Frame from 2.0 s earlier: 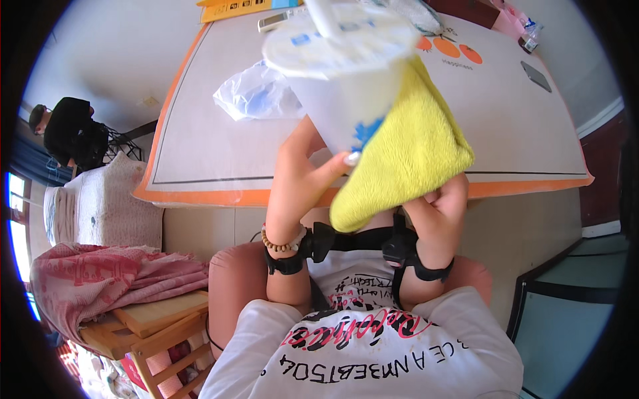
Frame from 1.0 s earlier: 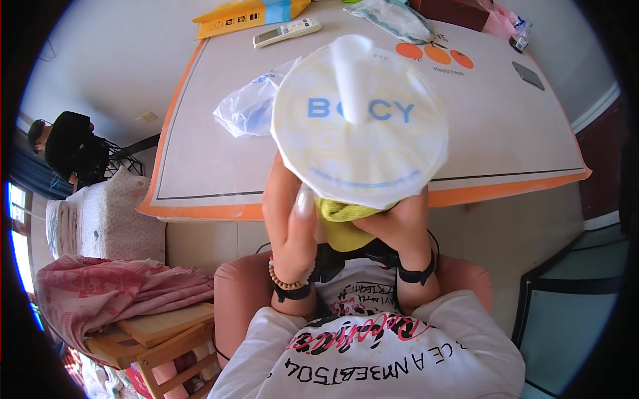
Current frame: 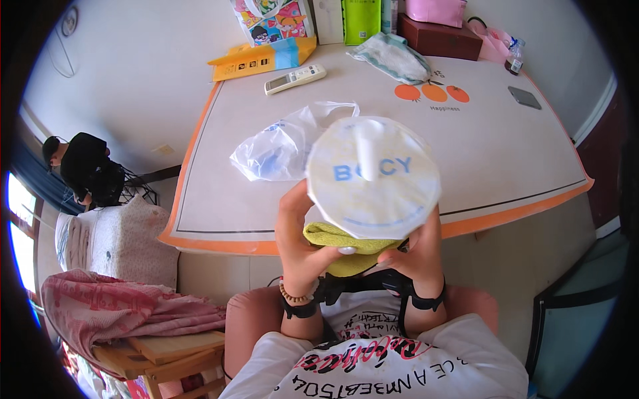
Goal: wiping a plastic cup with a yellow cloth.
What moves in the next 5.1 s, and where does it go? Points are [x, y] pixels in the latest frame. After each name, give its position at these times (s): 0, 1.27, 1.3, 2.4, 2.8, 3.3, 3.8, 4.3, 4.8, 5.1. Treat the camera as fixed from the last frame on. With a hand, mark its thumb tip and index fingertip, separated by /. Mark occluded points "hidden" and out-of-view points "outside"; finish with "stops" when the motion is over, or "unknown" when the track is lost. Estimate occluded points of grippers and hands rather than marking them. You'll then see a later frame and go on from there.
translucent plastic cup with lid and straw: [371, 182] [430, 188] [434, 187] [463, 233] [457, 210] [471, 180] [467, 190] [469, 196] [474, 192] [460, 205]
yellow cloth with black trim: [347, 247] [365, 240] [364, 237] [382, 206] [321, 212] [361, 199] [347, 203] [350, 204] [351, 200] [341, 204]
left hand: [354, 241]/[304, 182] [348, 237]/[336, 191] [347, 228]/[323, 185] [419, 269]/[357, 172] [323, 252]/[328, 195] [326, 224]/[356, 186] [289, 230]/[327, 193] [308, 232]/[340, 189] [311, 232]/[335, 191] [308, 226]/[326, 188]
right hand: [370, 259]/[401, 173] [400, 264]/[418, 190] [400, 261]/[421, 189] [465, 285]/[468, 181] [505, 271]/[482, 165] [518, 197]/[470, 142] [517, 190]/[464, 143] [520, 193]/[462, 146] [515, 190]/[456, 141] [519, 205]/[466, 151]

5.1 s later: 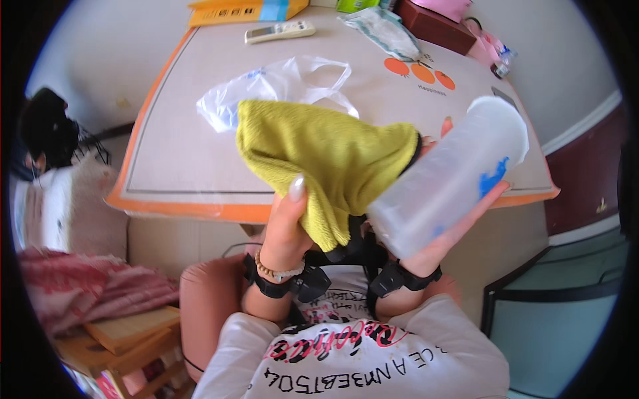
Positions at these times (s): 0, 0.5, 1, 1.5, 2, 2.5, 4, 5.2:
translucent plastic cup with lid and straw: [454, 180] [432, 120] [457, 121] [418, 127] [424, 124] [427, 123] [441, 129] [443, 100]
yellow cloth with black trim: [324, 165] [326, 189] [288, 150] [278, 161] [262, 178] [265, 180] [378, 192] [344, 171]
left hand: [297, 183]/[313, 145] [371, 206]/[342, 139] [299, 154]/[265, 125] [249, 149]/[233, 122] [191, 163]/[173, 154] [220, 174]/[200, 181] [387, 215]/[364, 126] [379, 201]/[363, 148]
right hand: [509, 189]/[469, 128] [425, 175]/[436, 116] [421, 154]/[451, 120] [387, 177]/[411, 130] [388, 178]/[407, 140] [389, 179]/[405, 148] [376, 213]/[382, 168] [400, 186]/[427, 128]

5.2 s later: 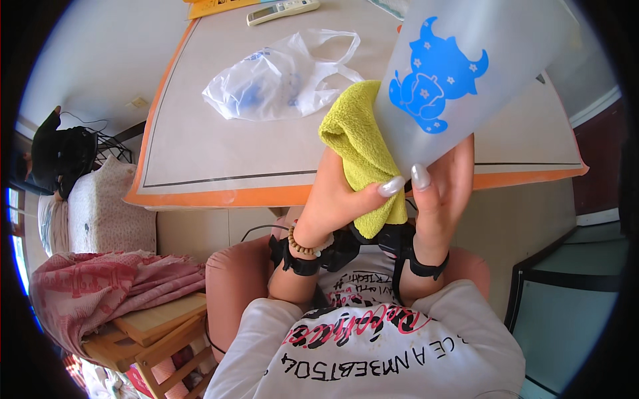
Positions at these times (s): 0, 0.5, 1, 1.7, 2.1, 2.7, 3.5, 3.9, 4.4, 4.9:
translucent plastic cup with lid and straw: [464, 65] [470, 88] [443, 88] [464, 77] [462, 80] [451, 72] [459, 93] [531, 160] [512, 145] [511, 158]
yellow cloth with black trim: [361, 150] [371, 157] [344, 154] [362, 149] [350, 148] [359, 156] [363, 156] [382, 142] [388, 153] [357, 159]
left hand: [399, 184]/[379, 123] [405, 191]/[370, 117] [377, 181]/[368, 126] [395, 175]/[374, 127] [392, 189]/[364, 123] [400, 181]/[378, 124] [399, 201]/[372, 126] [381, 147]/[374, 131] [392, 163]/[389, 149] [368, 163]/[365, 149]
right hand: [421, 167]/[449, 98] [424, 173]/[446, 100] [415, 166]/[444, 105] [406, 162]/[420, 112] [386, 170]/[416, 113] [388, 169]/[419, 110] [388, 190]/[409, 127] [467, 187]/[482, 114] [455, 167]/[480, 137] [425, 169]/[452, 131]

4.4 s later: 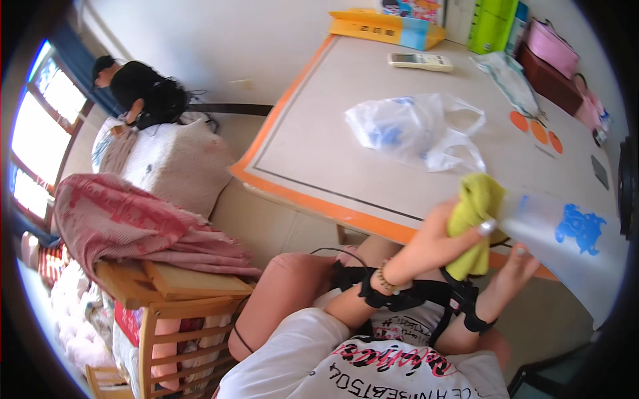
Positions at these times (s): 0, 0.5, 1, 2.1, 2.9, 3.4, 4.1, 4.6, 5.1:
translucent plastic cup with lid and straw: [567, 237] [565, 245] [558, 241] [580, 237] [357, 151] [405, 164] [448, 175] [474, 206] [494, 234]
yellow cloth with black trim: [475, 219] [452, 217] [436, 205] [441, 194] [432, 186] [463, 203] [466, 211] [500, 276] hidden
left hand: [486, 228]/[484, 217] [472, 223]/[469, 211] [457, 202]/[445, 180] [423, 178]/[394, 137] [360, 185]/[319, 135] [396, 183]/[375, 132] [439, 209]/[414, 146] [454, 257]/[429, 158] [465, 288]/[464, 219]
right hand: [524, 245]/[545, 226] [508, 239]/[531, 215] [502, 253]/[516, 206] [539, 231]/[559, 216] [472, 208]/[497, 191] [496, 218]/[501, 197] [465, 259]/[468, 228] [532, 287]/[536, 230] [491, 280]/[507, 233]

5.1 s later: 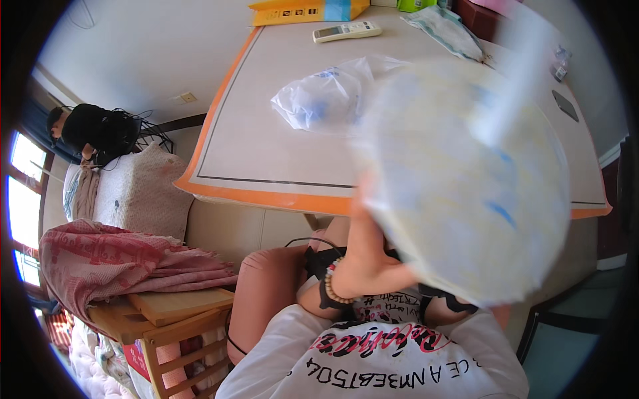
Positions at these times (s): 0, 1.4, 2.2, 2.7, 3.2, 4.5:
translucent plastic cup with lid and straw: [454, 190] [452, 147] [489, 169] [514, 180] [424, 191] [547, 206]
yellow cloth with black trim: hidden [471, 229] [408, 172] [410, 183] [324, 130] [428, 181]
left hand: [436, 254]/[412, 180] [386, 218]/[326, 112] [428, 244]/[421, 171] [409, 201]/[410, 184] [311, 199]/[311, 155] [407, 180]/[416, 180]
right hand: [463, 241]/[473, 186] [437, 247]/[466, 144] [463, 239]/[478, 158] [476, 250]/[486, 176] [439, 250]/[453, 176] [551, 265]/[535, 148]

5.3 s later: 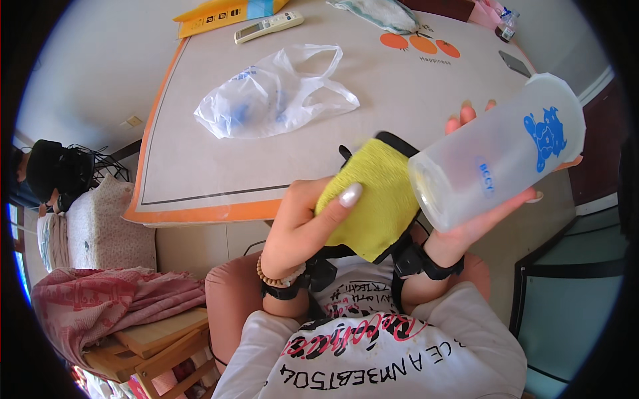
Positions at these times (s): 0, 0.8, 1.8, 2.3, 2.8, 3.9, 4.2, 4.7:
translucent plastic cup with lid and straw: [497, 155] [497, 147] [499, 214] [467, 194] [454, 165] [437, 129] [415, 132] [396, 148]
yellow cloth with black trim: [371, 198] [376, 221] [357, 201] [352, 241] [331, 151] [314, 168] [297, 160] [294, 135]
left hand: [351, 191]/[357, 204] [366, 203]/[370, 197] [341, 183]/[365, 145] [335, 228]/[345, 160] [348, 229]/[326, 150] [294, 160]/[267, 119] [266, 152]/[265, 113] [349, 185]/[307, 116]
right hand: [537, 202]/[505, 112] [537, 176]/[493, 102] [532, 211]/[511, 128] [520, 183]/[485, 108] [503, 236]/[491, 153] [510, 191]/[508, 138] [494, 189]/[492, 137] [454, 233]/[494, 122]

